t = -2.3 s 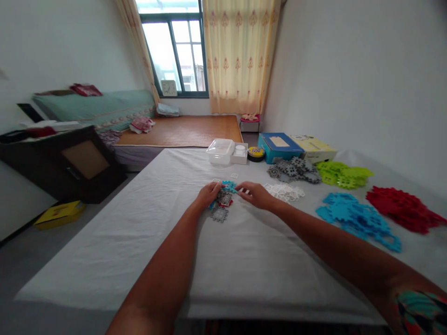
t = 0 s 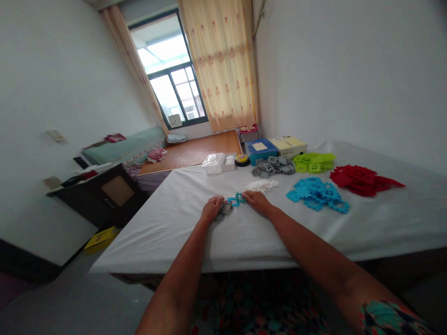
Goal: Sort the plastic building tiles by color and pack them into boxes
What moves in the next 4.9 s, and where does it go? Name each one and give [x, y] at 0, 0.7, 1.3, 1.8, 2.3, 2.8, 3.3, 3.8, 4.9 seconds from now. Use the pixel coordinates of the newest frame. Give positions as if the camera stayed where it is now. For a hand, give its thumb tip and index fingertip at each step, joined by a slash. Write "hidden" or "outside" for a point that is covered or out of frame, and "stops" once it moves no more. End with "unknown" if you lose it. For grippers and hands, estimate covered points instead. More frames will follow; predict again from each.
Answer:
blue square frame tile: [233, 201] [233, 201] [235, 203] [291, 175] hidden hidden hidden hidden hidden
gray plastic tile: hidden hidden hidden hidden hidden [237, 203] [268, 164] hidden hidden
left hand: [221, 198]/[225, 200] [218, 194]/[223, 199] [219, 195]/[225, 201] [220, 195]/[225, 201] [213, 193]/[220, 196] [216, 194]/[222, 198] [217, 194]/[223, 198] [218, 188]/[223, 194] [219, 191]/[224, 195]
right hand: [242, 195]/[241, 199] [310, 174]/[310, 173] [240, 211]/[239, 210] [296, 172]/[293, 170] [240, 206]/[237, 201] [241, 204]/[239, 203] [259, 167]/[260, 163] [232, 212]/[228, 208] unknown

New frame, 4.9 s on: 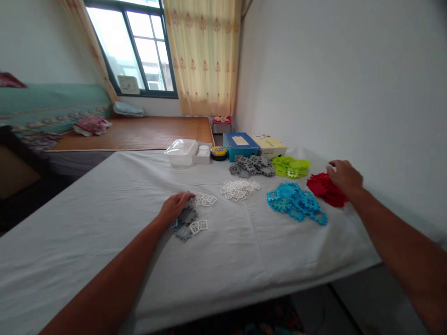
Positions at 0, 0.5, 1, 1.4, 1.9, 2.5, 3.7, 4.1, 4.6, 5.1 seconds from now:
white window tile: [203, 197] [203, 197] [197, 204] [211, 193] [230, 184] hidden hidden hidden hidden hidden
left hand: [188, 195]/[193, 198] [176, 187]/[189, 191] [181, 189]/[191, 193] stops

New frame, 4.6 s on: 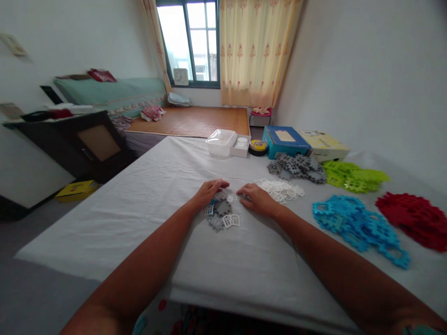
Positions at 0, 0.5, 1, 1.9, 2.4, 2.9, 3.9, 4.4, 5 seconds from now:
gray square frame tile: [223, 208] [223, 208] [223, 208] [223, 208] [235, 204] [242, 195] [236, 192] stops
small blue cross tile: [213, 203] [213, 203] [213, 203] [213, 203] [213, 203] [213, 203] [222, 196] stops
left hand: [223, 180]/[229, 186] [224, 180]/[230, 186] [224, 180]/[229, 186] [222, 180]/[228, 185] [235, 199]/[240, 196] [247, 222]/[253, 219] [227, 195]/[234, 194] [228, 194]/[234, 193] [224, 191]/[229, 189]
right hand: [241, 200]/[236, 195] [243, 197]/[239, 194] [240, 197]/[233, 192] [243, 194]/[234, 190] [238, 200]/[230, 197] [245, 195]/[236, 193] [245, 198]/[238, 189] [244, 196]/[240, 190] [251, 190]/[245, 187]

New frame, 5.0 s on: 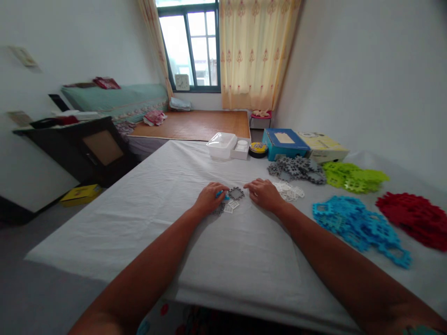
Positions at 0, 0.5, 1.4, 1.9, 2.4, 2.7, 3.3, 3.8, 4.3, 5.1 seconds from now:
white window tile: [235, 204] [235, 204] [235, 204] [235, 201] [250, 188] [254, 188] hidden hidden hidden hidden
white square window tile: [229, 208] [229, 208] [229, 208] [229, 208] [229, 208] [229, 208] [229, 208] [229, 208] [233, 210] [240, 209]
solid gray square tile: [221, 208] [221, 208] [221, 208] [221, 208] [221, 208] [221, 208] [221, 208] [221, 208] [224, 210] [237, 191]
right hand: [252, 191]/[245, 188] [236, 209]/[230, 199] [243, 195]/[235, 194] [235, 206]/[232, 204] [251, 190]/[248, 189] [253, 190]/[249, 187] [238, 204]/[228, 199] [232, 209]/[225, 204] [233, 212]/[229, 209] [246, 190]/[244, 190]

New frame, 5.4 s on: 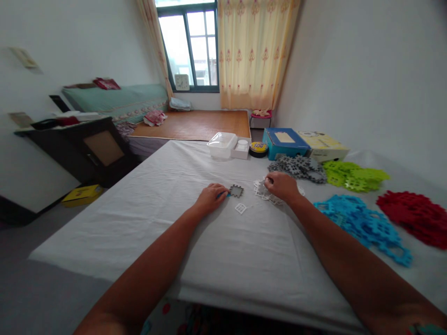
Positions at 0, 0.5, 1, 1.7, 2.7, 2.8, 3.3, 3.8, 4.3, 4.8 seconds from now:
white square window tile: [241, 208] [239, 211] [245, 207] [252, 202] [250, 200] [252, 199] [257, 188] hidden hidden hidden
small blue cross tile: [229, 195] [229, 195] [229, 195] [229, 195] [229, 195] [229, 195] [229, 195] [235, 202] [272, 185] hidden
left hand: [227, 194]/[230, 194] [227, 193]/[230, 194] [227, 194]/[230, 193] [227, 194]/[231, 193] [225, 190]/[228, 192] [224, 189]/[227, 190] [229, 188]/[234, 187] [224, 183]/[229, 184] stops
right hand: [266, 179]/[267, 181] [235, 223]/[230, 213] [237, 205]/[233, 205] [265, 193]/[262, 183] [249, 207]/[245, 198] [250, 209]/[247, 201] [263, 184]/[259, 181] [240, 207]/[236, 204] [281, 186]/[273, 182] [318, 194]/[312, 189]

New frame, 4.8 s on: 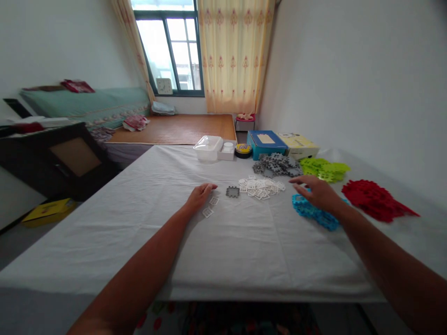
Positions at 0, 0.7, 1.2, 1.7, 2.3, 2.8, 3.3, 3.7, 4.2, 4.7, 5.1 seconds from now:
gray square frame tile: [233, 192] [238, 175] [264, 158] hidden hidden hidden hidden hidden hidden hidden hidden
white window tile: [214, 200] [214, 200] [214, 200] [215, 202] [234, 186] hidden hidden hidden hidden hidden hidden
white window tile: [207, 211] [207, 211] [207, 211] [207, 211] [207, 211] [205, 217] [227, 200] [241, 189] hidden hidden hidden
right hand: [295, 187]/[290, 184] [242, 175]/[241, 175] [262, 158]/[261, 155] [220, 206]/[217, 206] [235, 190]/[232, 189] [211, 228]/[203, 222] [217, 215]/[219, 215] [242, 188]/[237, 187] [228, 203]/[223, 204] stops

